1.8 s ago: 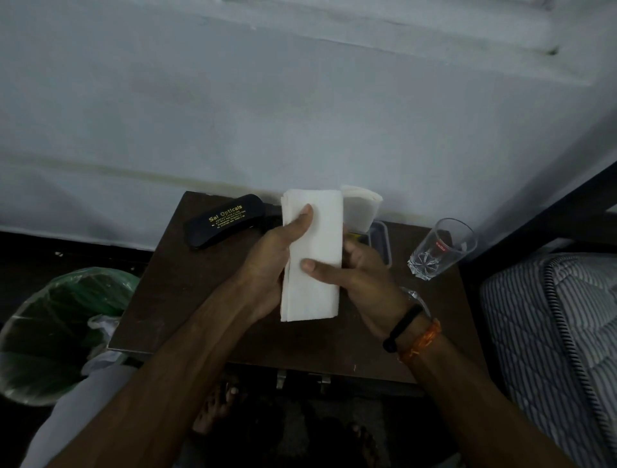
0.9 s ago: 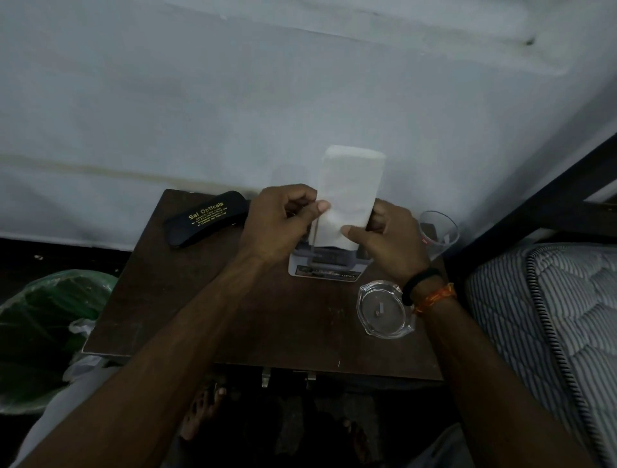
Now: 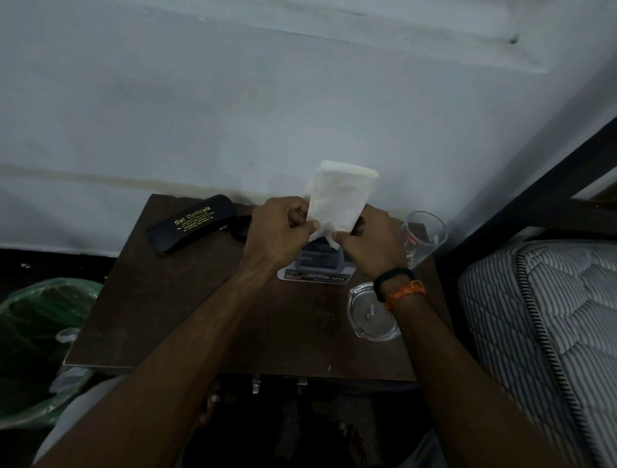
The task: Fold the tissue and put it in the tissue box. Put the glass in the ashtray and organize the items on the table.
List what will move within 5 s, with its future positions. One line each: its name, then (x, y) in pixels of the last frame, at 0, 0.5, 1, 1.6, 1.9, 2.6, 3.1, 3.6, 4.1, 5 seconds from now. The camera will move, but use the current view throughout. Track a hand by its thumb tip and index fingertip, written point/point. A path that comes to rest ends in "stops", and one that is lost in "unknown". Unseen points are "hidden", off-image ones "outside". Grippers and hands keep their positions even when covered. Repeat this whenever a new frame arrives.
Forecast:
folded white tissue: (338, 203) (326, 210) (325, 214) (327, 216) (330, 220) (325, 221) stops
left hand: (317, 222)/(312, 222) (313, 231)/(305, 231) (314, 234)/(304, 240) (315, 231)/(308, 229) (318, 238)/(309, 230) (319, 230)/(305, 223) (317, 230)/(303, 224) (297, 255)/(269, 234) (298, 310)/(273, 277) (303, 317)/(281, 287)
right hand: (333, 232)/(339, 217) (328, 239)/(337, 213) (326, 241)/(339, 220) (331, 227)/(338, 207) (335, 234)/(338, 225) (335, 233)/(339, 225) (335, 237)/(341, 221) (347, 251)/(360, 240) (378, 292)/(386, 292) (397, 248)/(439, 242)

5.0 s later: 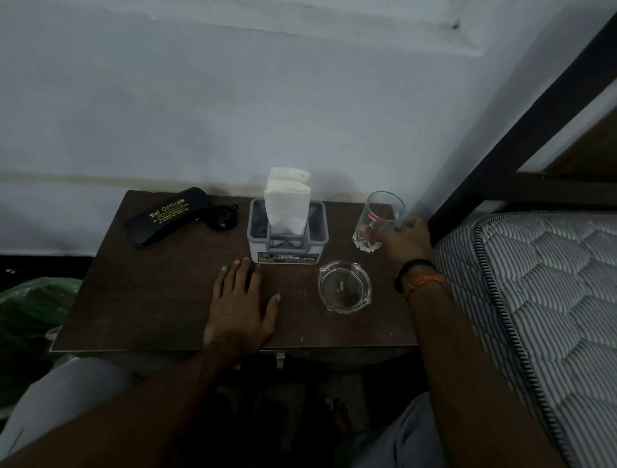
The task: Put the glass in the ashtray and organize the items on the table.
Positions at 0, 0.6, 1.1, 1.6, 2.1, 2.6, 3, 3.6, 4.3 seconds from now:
clear drinking glass: (377, 222) (377, 221) (380, 229) (352, 271) (353, 270) (352, 270) (359, 252) (374, 217) (375, 214)
glass ashtray: (344, 287) (344, 287) (344, 287) (344, 287) (344, 287) (344, 287) (350, 269) (365, 234) (367, 232)
right hand: (358, 225)/(399, 219) (355, 220)/(392, 205) (358, 226)/(397, 213) (330, 275)/(369, 250) (332, 277)/(371, 248) (317, 312)/(358, 281) (325, 290)/(361, 263) (340, 250)/(368, 227) (327, 277)/(338, 266)

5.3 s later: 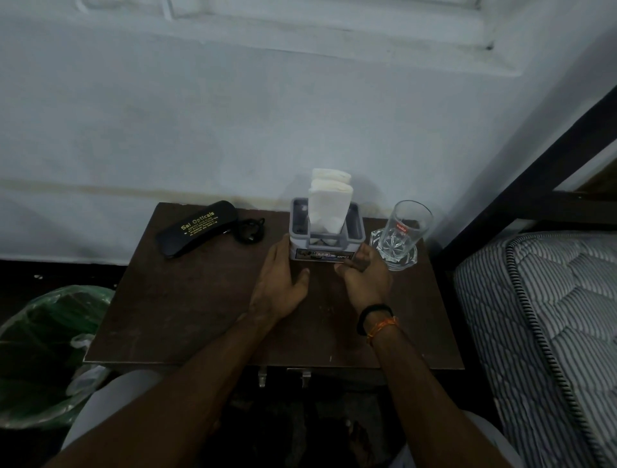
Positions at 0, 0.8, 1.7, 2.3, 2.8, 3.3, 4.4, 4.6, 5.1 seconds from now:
left hand: (308, 271)/(293, 234) (202, 252)/(187, 232) (184, 244)/(183, 211) (168, 246)/(182, 214) (174, 245)/(187, 212) (173, 247)/(185, 212) (210, 250)/(213, 210) (235, 264)/(238, 223) (283, 282)/(276, 241)
right hand: (337, 268)/(349, 249) (258, 270)/(255, 258) (253, 245)/(256, 230) (260, 242)/(255, 227) (259, 243)/(252, 228) (260, 240)/(255, 229) (268, 233)/(258, 212) (305, 246)/(293, 227) (362, 262)/(357, 239)

